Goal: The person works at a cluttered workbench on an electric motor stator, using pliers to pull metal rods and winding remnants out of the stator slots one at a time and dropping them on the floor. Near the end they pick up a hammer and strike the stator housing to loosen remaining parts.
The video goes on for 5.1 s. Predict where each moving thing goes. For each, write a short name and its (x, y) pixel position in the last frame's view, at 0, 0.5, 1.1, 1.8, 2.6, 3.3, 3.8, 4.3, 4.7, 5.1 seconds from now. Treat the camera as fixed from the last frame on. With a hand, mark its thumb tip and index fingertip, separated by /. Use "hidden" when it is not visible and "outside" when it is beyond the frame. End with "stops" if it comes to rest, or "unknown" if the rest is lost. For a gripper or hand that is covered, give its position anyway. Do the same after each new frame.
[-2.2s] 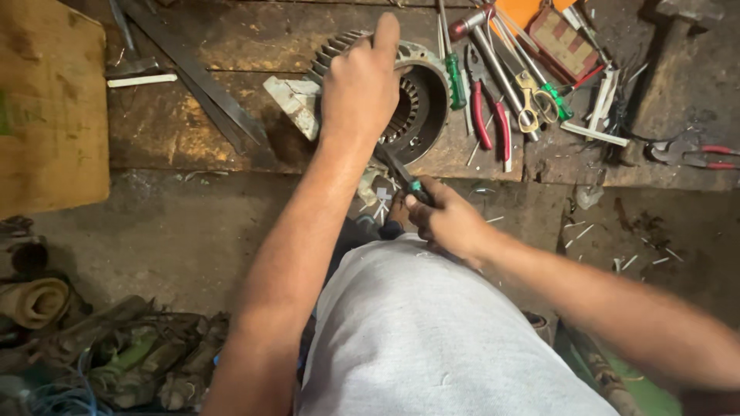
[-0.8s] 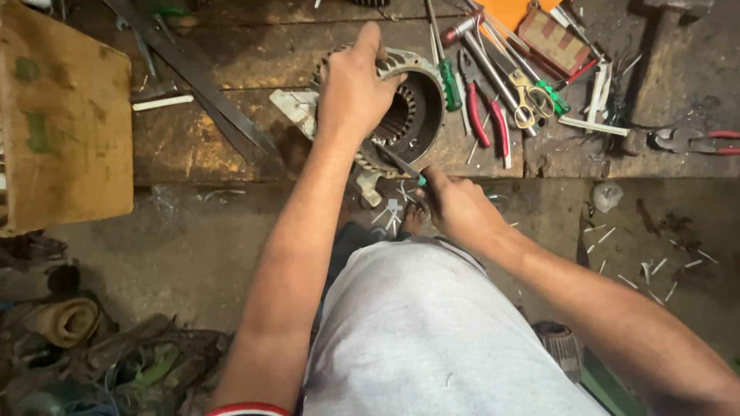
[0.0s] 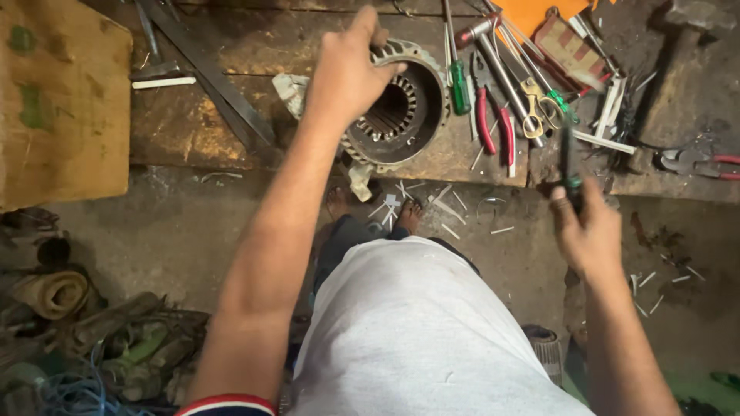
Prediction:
finned metal motor stator housing: (379, 104) (376, 108) (381, 110) (385, 106) (385, 108) (395, 111) (384, 103) (355, 98) (333, 95) (339, 99)
green-handled long-nose pliers: (571, 181) (451, 202) (433, 186) (435, 186) (436, 192) (447, 208) (466, 176) (478, 222) (471, 186) (449, 190)
left hand: (405, 64)/(378, 32) (412, 51)/(376, 39) (413, 75)/(401, 45) (424, 74)/(406, 45) (428, 82)/(407, 49) (460, 110)/(454, 78) (426, 67)/(406, 42) (340, 46)/(316, 34) (290, 77)/(276, 81) (284, 69)/(266, 71)
right hand: (553, 189)/(565, 182) (444, 215)/(451, 189) (434, 202)/(435, 181) (438, 198)/(443, 191) (431, 203)/(440, 200) (438, 219)/(448, 205) (474, 202)/(473, 159) (477, 238)/(486, 215) (474, 208)/(476, 175) (449, 211)/(449, 177)

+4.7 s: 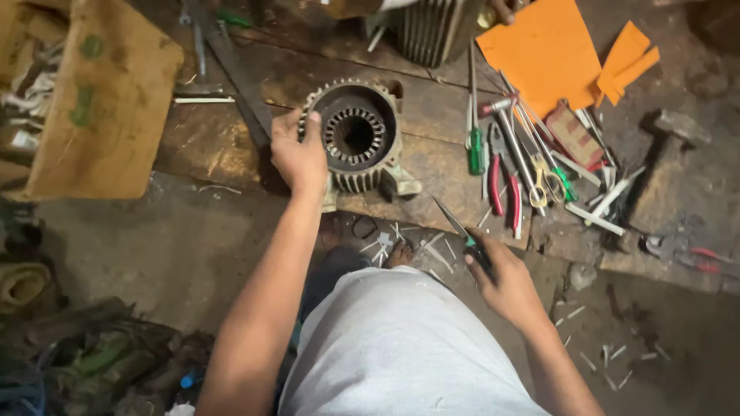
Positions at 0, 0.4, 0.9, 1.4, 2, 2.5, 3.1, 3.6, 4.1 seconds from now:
finned metal motor stator housing: (353, 136) (360, 142) (386, 160) (387, 167) (369, 174) (389, 184) (395, 184) stops
green-handled long-nose pliers: (469, 242) (450, 242) (440, 227) (472, 220) (474, 148) (476, 244) (469, 228) (470, 243) (450, 246)
left hand: (316, 114)/(302, 114) (315, 107)/(297, 106) (407, 117)/(406, 100) (406, 122)/(399, 105) (341, 157)/(325, 150) (412, 147)/(400, 129) (419, 146)/(409, 124) stops
right hand: (470, 262)/(475, 232) (448, 262)/(452, 230) (454, 248)/(448, 208) (437, 229)/(481, 212) (463, 172)/(480, 142) (491, 263)/(478, 234) (478, 236)/(486, 247) (482, 260)/(482, 254) (453, 266)/(462, 245)

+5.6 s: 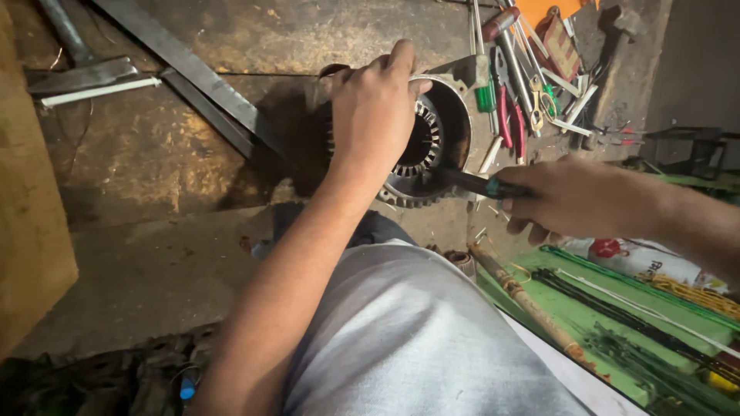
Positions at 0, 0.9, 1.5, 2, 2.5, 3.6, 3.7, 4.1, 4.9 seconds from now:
finned metal motor stator housing: (405, 139) (406, 136) (409, 137) (408, 138) (411, 143) (386, 137) (383, 137) (375, 132) (345, 117)
green-handled long-nose pliers: (491, 187) (493, 185) (497, 185) (479, 199) (483, 209) (489, 260) (475, 253) (468, 211) (472, 180)
left hand: (427, 81)/(406, 63) (432, 80)/(413, 60) (433, 74)/(418, 52) (433, 81)/(413, 52) (427, 86)/(416, 52) (405, 79)/(381, 59) (404, 75)/(372, 57) (363, 34)/(337, 34) (346, 85)/(344, 78)
right hand: (507, 207)/(502, 209) (521, 209)/(520, 195) (515, 208)/(507, 195) (489, 219)/(490, 206) (489, 228)/(488, 204) (484, 267)/(482, 255) (471, 263)/(472, 246) (467, 220)/(461, 206) (476, 191)/(469, 171)

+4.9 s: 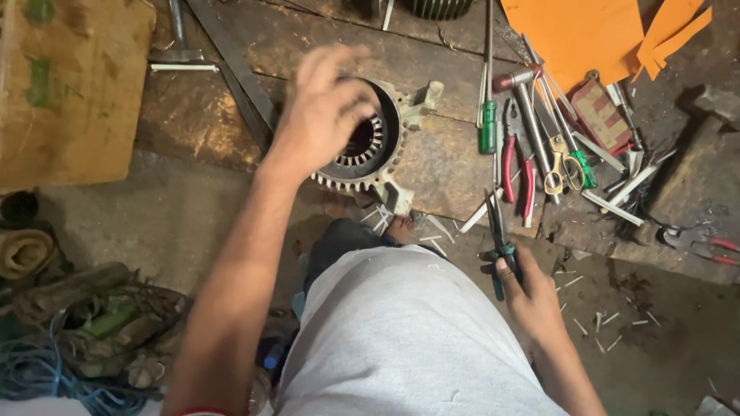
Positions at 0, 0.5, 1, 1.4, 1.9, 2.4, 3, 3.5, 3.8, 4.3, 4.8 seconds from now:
finned metal motor stator housing: (353, 133) (355, 132) (323, 106) (313, 104) (284, 62) (294, 57) (338, 97) (341, 93) stops
green-handled long-nose pliers: (502, 251) (513, 236) (507, 216) (514, 241) (536, 256) (557, 277) (454, 189) (424, 154) (434, 147) (439, 149) (440, 140)
left hand: (359, 107)/(358, 100) (320, 95)/(305, 83) (339, 54)/(318, 34) (321, 50)/(293, 31) outside outside (344, 71)/(335, 39) (380, 69)/(364, 22) (387, 79)/(372, 36) (397, 81)/(380, 39) (395, 75)/(378, 33)
right hand: (500, 262)/(503, 241) (511, 249)/(512, 230) (504, 231)/(508, 204) (511, 255)/(520, 228) (529, 269)/(533, 253) (544, 286)/(558, 267) (454, 209)/(457, 177) (431, 169)/(422, 161) (437, 164)/(430, 150) (443, 166)/(435, 158) (443, 158)/(436, 139)

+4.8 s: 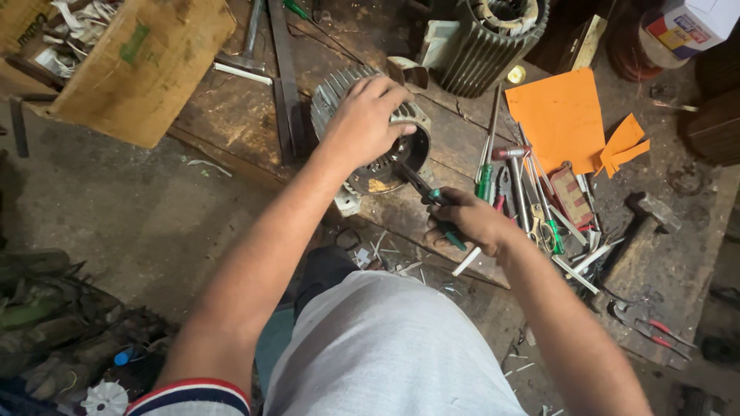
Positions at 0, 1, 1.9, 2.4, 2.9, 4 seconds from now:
green-handled long-nose pliers: (434, 195) (426, 201) (411, 176) (458, 231) (406, 182) (405, 217)
left hand: (413, 129)/(407, 94) (414, 130)/(408, 97) (402, 107)/(401, 74) (399, 109)/(399, 80) (405, 123)/(402, 92) (408, 127)/(398, 86)
right hand: (434, 211)/(429, 195) (435, 216)/(434, 195) (417, 189)/(419, 166) (453, 245)/(455, 232) (403, 198)/(420, 175) (404, 231)/(407, 214)

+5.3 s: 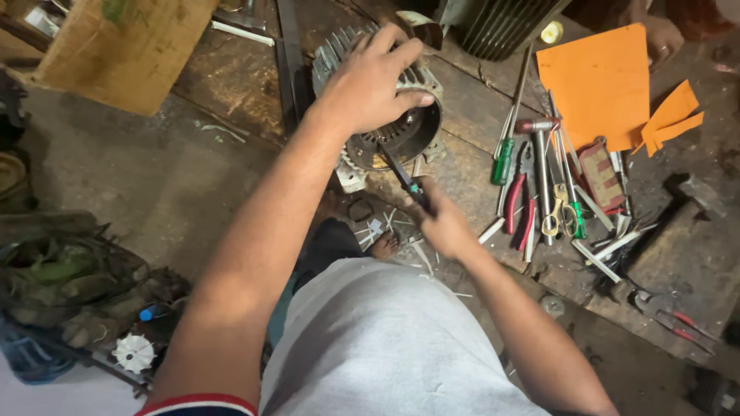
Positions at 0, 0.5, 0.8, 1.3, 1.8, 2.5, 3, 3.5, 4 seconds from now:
finned metal motor stator housing: (378, 99) (382, 96) (379, 99) (377, 98) (378, 95) (375, 109) (381, 118) (394, 132) (390, 148)
green-handled long-nose pliers: (413, 188) (420, 195) (478, 245) (452, 223) (437, 165) (428, 216) (492, 255) (467, 282) (430, 314)
white insulation strip: hidden hidden (432, 151) (414, 200) stops
left hand: (428, 101)/(421, 48) (436, 104)/(429, 52) (433, 100)/(424, 52) (432, 84)/(414, 40) (434, 77)/(414, 40) (430, 136)/(435, 101) (446, 135)/(472, 100) (440, 153)/(459, 136) (434, 202)/(423, 183)
right hand: (408, 201)/(421, 178) (413, 207)/(425, 181) (470, 263)/(474, 241) (446, 240)/(453, 212) (428, 176)/(425, 168) (431, 228)/(433, 210) (490, 267)/(499, 253) (454, 283)/(452, 287) (417, 312)/(416, 316)

